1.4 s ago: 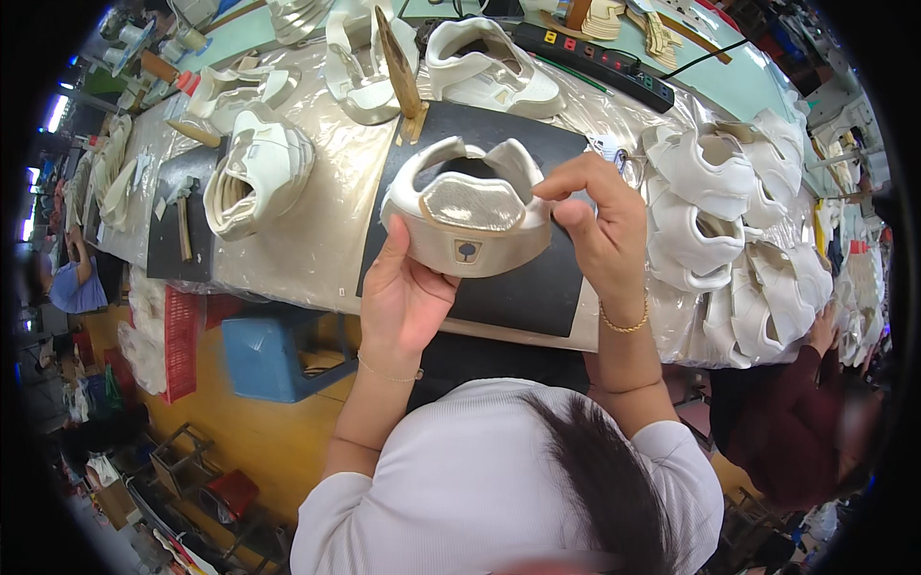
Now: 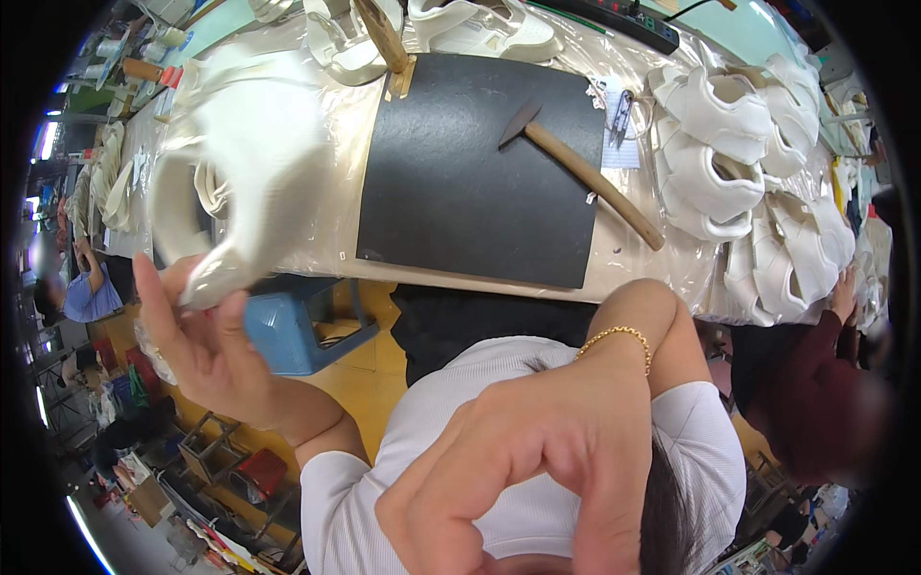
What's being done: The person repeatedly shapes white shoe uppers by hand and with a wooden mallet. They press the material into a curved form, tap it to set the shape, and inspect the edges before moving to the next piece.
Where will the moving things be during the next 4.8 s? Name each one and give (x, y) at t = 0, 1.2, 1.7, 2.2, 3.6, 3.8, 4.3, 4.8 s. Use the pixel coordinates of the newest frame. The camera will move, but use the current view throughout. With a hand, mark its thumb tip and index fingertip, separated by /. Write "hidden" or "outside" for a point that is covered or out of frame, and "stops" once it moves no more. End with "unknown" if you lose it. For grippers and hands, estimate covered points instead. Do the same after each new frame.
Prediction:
white shoe upper with gold trim: (242, 165) (248, 145) (240, 152) stops
white shoe upper with gold trim: (482, 29) (482, 29) (482, 29) (467, 13) (339, 155) (348, 154) (397, 171) (365, 127)
left hand: (238, 275)/(154, 243) (241, 216)/(222, 162) (422, 229)/(419, 149) (455, 189)/(446, 137) (373, 209)/(361, 94) (404, 210)/(358, 93) (415, 214)/(395, 143) (320, 158)/(343, 107)
right hand: outside outside/(479, 574) (620, 227)/(532, 196) (439, 22)/(447, 6) (419, 199)/(410, 164) (418, 176)/(419, 160) (521, 8)/(520, 16) (477, 116)/(483, 104)

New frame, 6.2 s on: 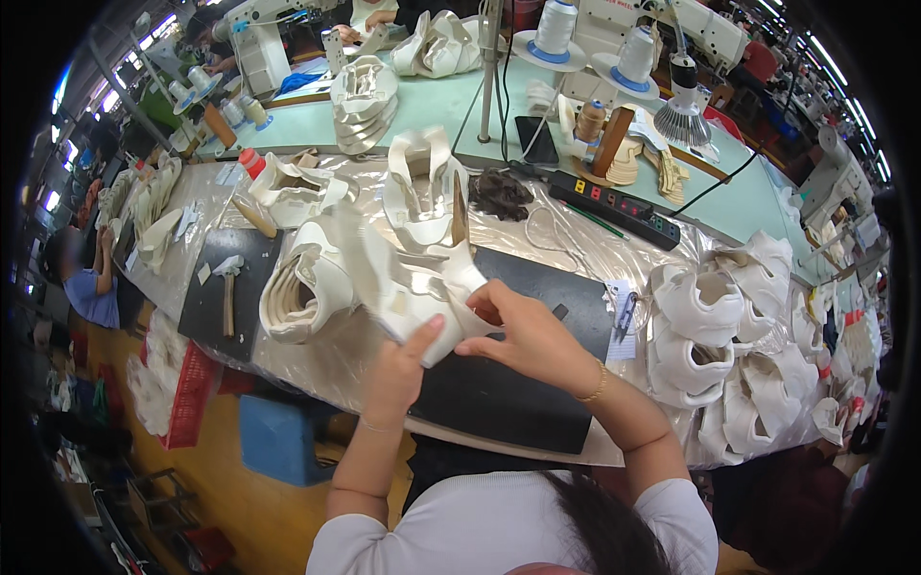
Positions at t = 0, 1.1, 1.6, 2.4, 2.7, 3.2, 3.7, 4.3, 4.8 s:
white shoe upper with gold trim: (410, 287) (429, 189) (428, 201) (431, 203) (432, 213) (430, 215) (432, 216) (425, 202) (433, 200)
left hand: (434, 324)/(430, 298) (402, 173)/(424, 172) (401, 207)/(426, 192) (399, 211)/(430, 195) (409, 219)/(438, 205) (407, 218)/(437, 203) (411, 218)/(438, 200) (442, 245)/(439, 214) (447, 200)/(436, 181)
right hand: (462, 345)/(482, 310) (470, 165)/(469, 182) (468, 185)/(470, 199) (465, 179)/(469, 194) (463, 179)/(465, 195) (463, 183)/(463, 198) (463, 181)/(462, 198) (483, 226)/(493, 228) (481, 195)/(474, 178)

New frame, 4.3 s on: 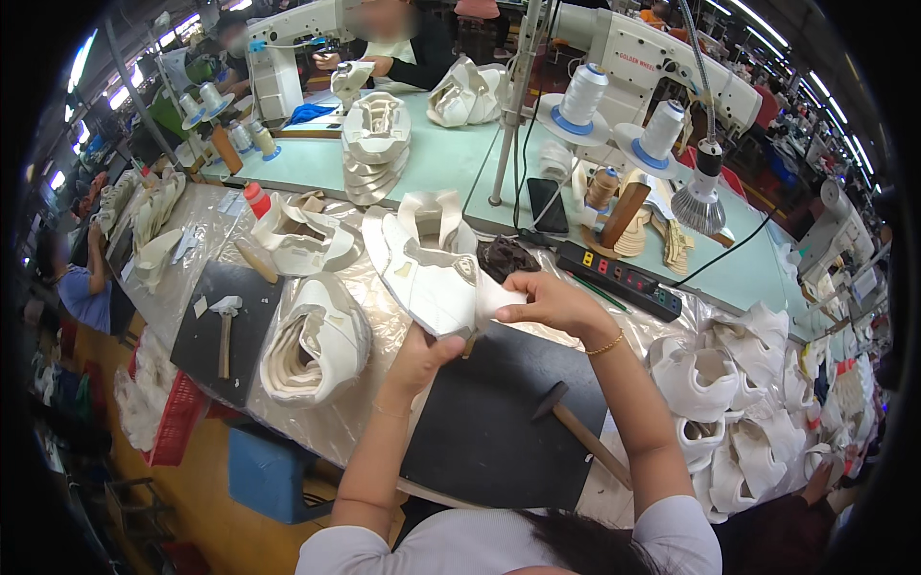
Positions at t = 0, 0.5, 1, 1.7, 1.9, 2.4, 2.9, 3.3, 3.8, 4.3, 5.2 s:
white shoe upper with gold trim: (436, 277) (447, 282) (441, 279) (450, 298) (445, 284) (441, 284) (457, 293) (456, 301) (454, 297) (452, 287) (457, 298)
left hand: (453, 330)/(448, 287) (462, 286)/(450, 259) (464, 280)/(452, 251) (455, 276)/(456, 261) (458, 285)/(455, 261) (461, 289)/(452, 260) (438, 256)/(447, 248) (433, 259)/(447, 250) (440, 263)/(448, 250) (413, 268)/(438, 258) (501, 358)/(486, 311)
right hand: (494, 308)/(502, 307) (497, 284)/(489, 260) (471, 238)/(482, 236) (454, 236)/(462, 251) (465, 229)/(478, 245) (464, 236)/(472, 252) (456, 224)/(470, 236) (450, 235)/(459, 241) (448, 235)/(456, 240) (460, 227)/(467, 241) (523, 282)/(513, 290)

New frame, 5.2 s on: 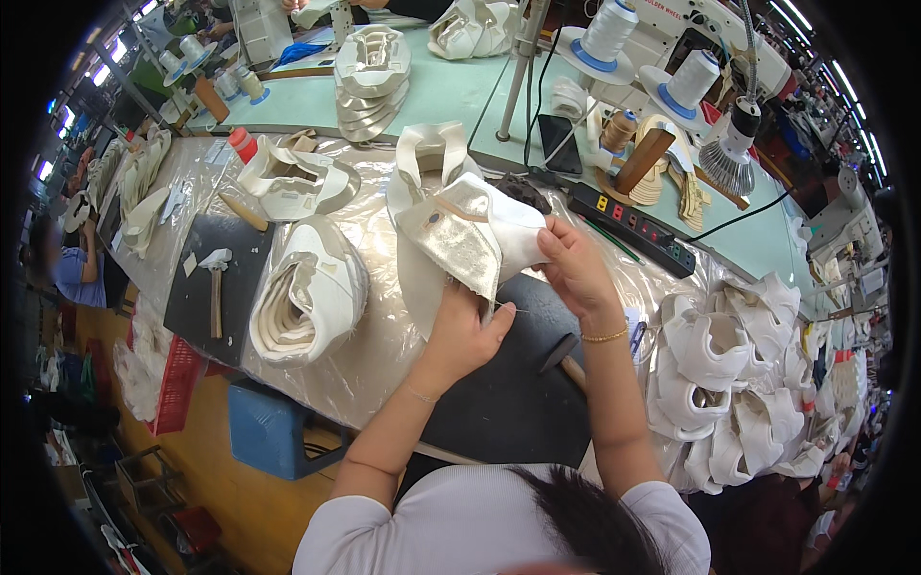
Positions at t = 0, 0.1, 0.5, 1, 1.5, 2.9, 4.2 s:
white shoe upper with gold trim: (463, 241) (464, 242) (468, 240) (466, 227) (439, 216) (442, 229) (536, 350)
left hand: (510, 309)/(495, 256) (511, 309)/(497, 256) (503, 311)/(491, 261) (492, 252)/(482, 225) (416, 178)/(434, 178) (415, 187)/(440, 184) (525, 391)/(525, 320)
right hand: (537, 226)/(525, 234) (541, 234)/(523, 238) (572, 247)/(567, 238) (508, 198)/(499, 187) (472, 128)/(480, 153) (460, 144)/(469, 145) (581, 349)/(565, 320)

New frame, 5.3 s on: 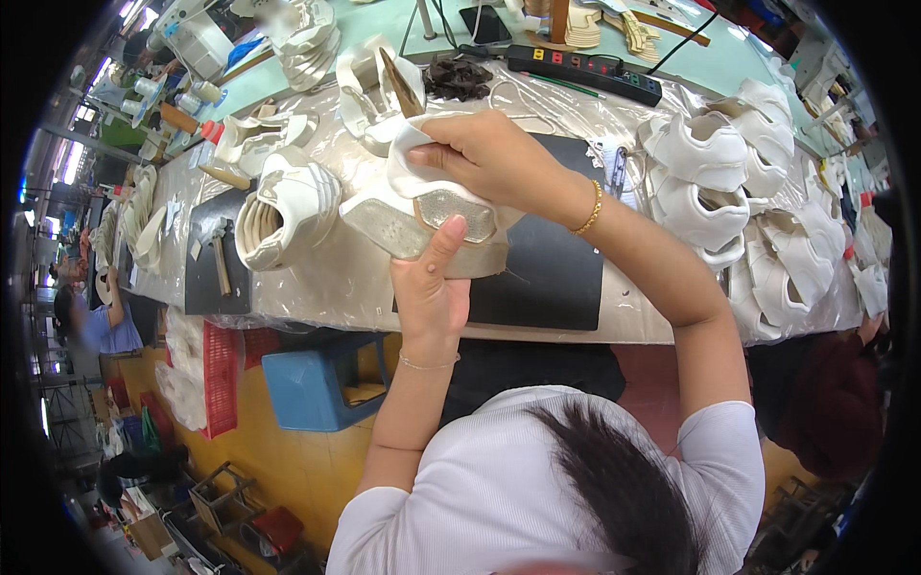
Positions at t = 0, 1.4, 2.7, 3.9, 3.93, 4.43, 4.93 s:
white shoe upper with gold trim: (424, 208) (446, 207) (450, 155) (457, 222) (457, 222) (459, 207) (454, 201)
left hand: (456, 219)/(427, 179) (467, 242)/(451, 204) (400, 303)/(361, 290) (483, 289)/(485, 267) (482, 290)/(484, 267) (467, 278)/(482, 246) (464, 272)/(472, 260)
right hand: (416, 159)/(428, 153) (492, 261)/(489, 202) (521, 212)/(526, 195) (510, 283)/(501, 263) (510, 282)/(500, 263) (501, 268)/(495, 253) (493, 254)/(481, 246)

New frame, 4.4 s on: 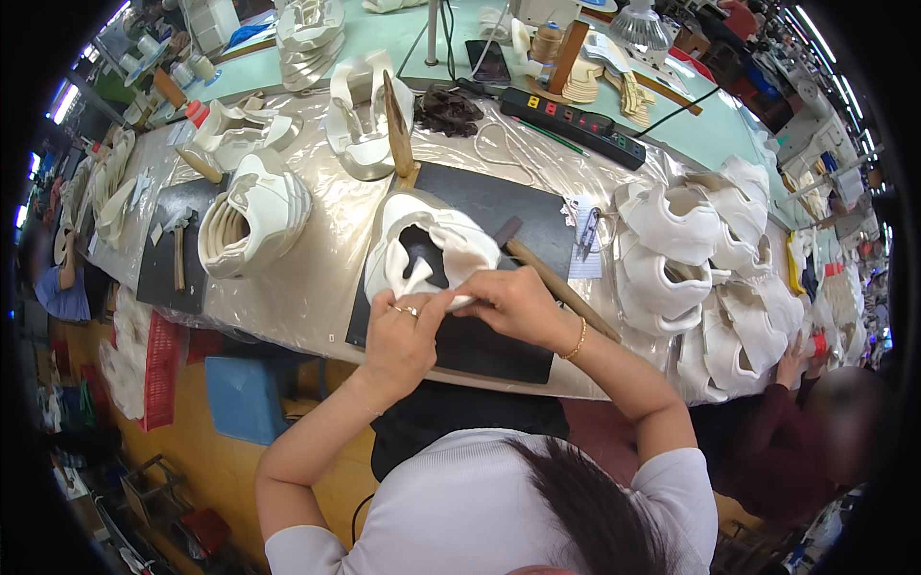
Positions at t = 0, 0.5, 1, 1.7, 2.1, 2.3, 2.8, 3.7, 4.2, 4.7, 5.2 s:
white shoe upper with gold trim: (429, 247) (425, 240) (433, 255) (439, 263) (451, 288) (456, 297) (459, 296) (435, 243) stops
left hand: (426, 320)/(447, 291) (424, 312)/(434, 303) (440, 349)/(441, 339) (443, 362)/(438, 361) (442, 370)/(436, 372) (443, 373)/(438, 374) (445, 366)/(438, 371) (472, 332)/(468, 323) outside outside outside
right hand: (461, 314)/(457, 299) (455, 299)/(445, 289) (472, 341)/(457, 321) (484, 354)/(461, 332) (486, 373)/(466, 354) (476, 368)/(471, 350) (469, 363)/(470, 343) (482, 315)/(461, 272) (480, 304)/(456, 282) (473, 307)/(450, 267) (468, 313)/(445, 271)

